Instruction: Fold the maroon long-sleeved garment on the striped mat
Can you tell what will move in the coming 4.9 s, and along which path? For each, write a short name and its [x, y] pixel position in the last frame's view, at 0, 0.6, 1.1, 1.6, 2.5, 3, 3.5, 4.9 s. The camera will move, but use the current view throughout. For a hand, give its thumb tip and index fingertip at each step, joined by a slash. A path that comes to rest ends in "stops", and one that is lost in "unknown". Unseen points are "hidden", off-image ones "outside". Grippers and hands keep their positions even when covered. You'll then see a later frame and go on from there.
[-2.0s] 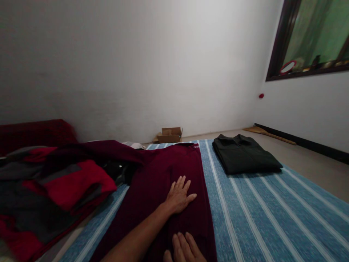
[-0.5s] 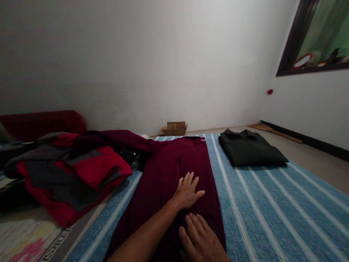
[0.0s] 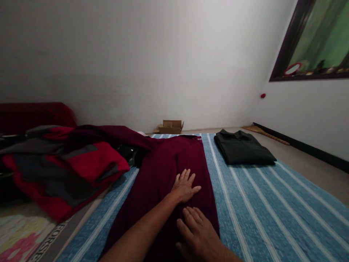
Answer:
right hand: [176, 244]/[177, 222] [187, 216]/[191, 194] [183, 218]/[190, 198] [181, 219]/[189, 198] [180, 219]/[188, 198] [176, 218]/[187, 198] [180, 205]/[187, 198] [184, 202]/[187, 197]

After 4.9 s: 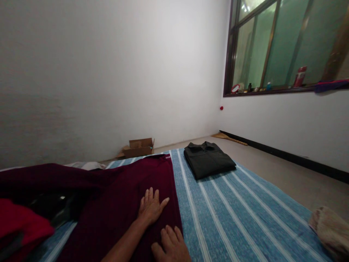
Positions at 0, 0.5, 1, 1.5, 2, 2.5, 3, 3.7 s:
right hand: [150, 258]/[153, 248] outside/[155, 251] outside outside outside outside outside/[136, 237] [122, 254]/[135, 224]

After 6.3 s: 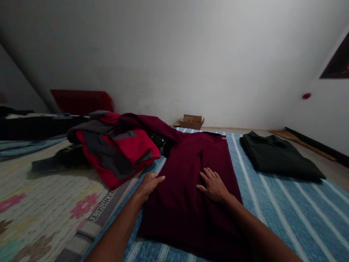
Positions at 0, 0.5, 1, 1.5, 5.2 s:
maroon long-sleeved garment: [192, 170] [191, 169] [191, 164] hidden [215, 176]

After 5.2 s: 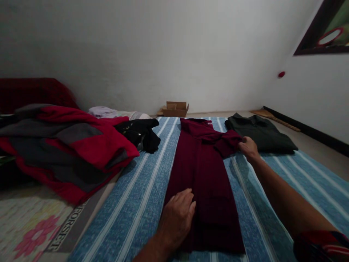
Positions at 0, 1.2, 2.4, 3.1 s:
maroon long-sleeved garment: [202, 167] [202, 168] [200, 169] [201, 160]
left hand: [192, 204]/[196, 197] [192, 205]/[195, 201] [191, 205]/[196, 196] [196, 208]/[202, 195]
right hand: [239, 144]/[238, 140] [207, 229]/[199, 218] [198, 193]/[194, 196] [199, 187]/[196, 178]

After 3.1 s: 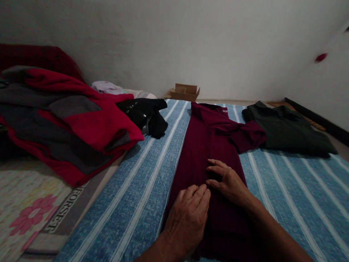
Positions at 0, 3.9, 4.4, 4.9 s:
right hand: [208, 181]/[205, 171] [197, 187]/[199, 177] [195, 192]/[199, 174] [188, 198]/[193, 187]

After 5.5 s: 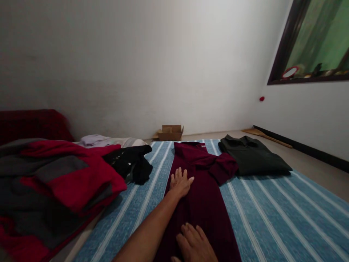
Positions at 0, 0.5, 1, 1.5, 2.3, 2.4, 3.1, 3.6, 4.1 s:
maroon long-sleeved garment: [197, 188] [197, 188] [203, 182] [201, 180] [196, 176] stops
left hand: [193, 176]/[185, 170] [193, 159]/[186, 152] [190, 156]/[183, 150] [188, 148]/[185, 146] [192, 150]/[186, 146] [192, 150]/[186, 146] [188, 146]/[185, 145] [190, 149]/[186, 145] [191, 153]/[189, 150]

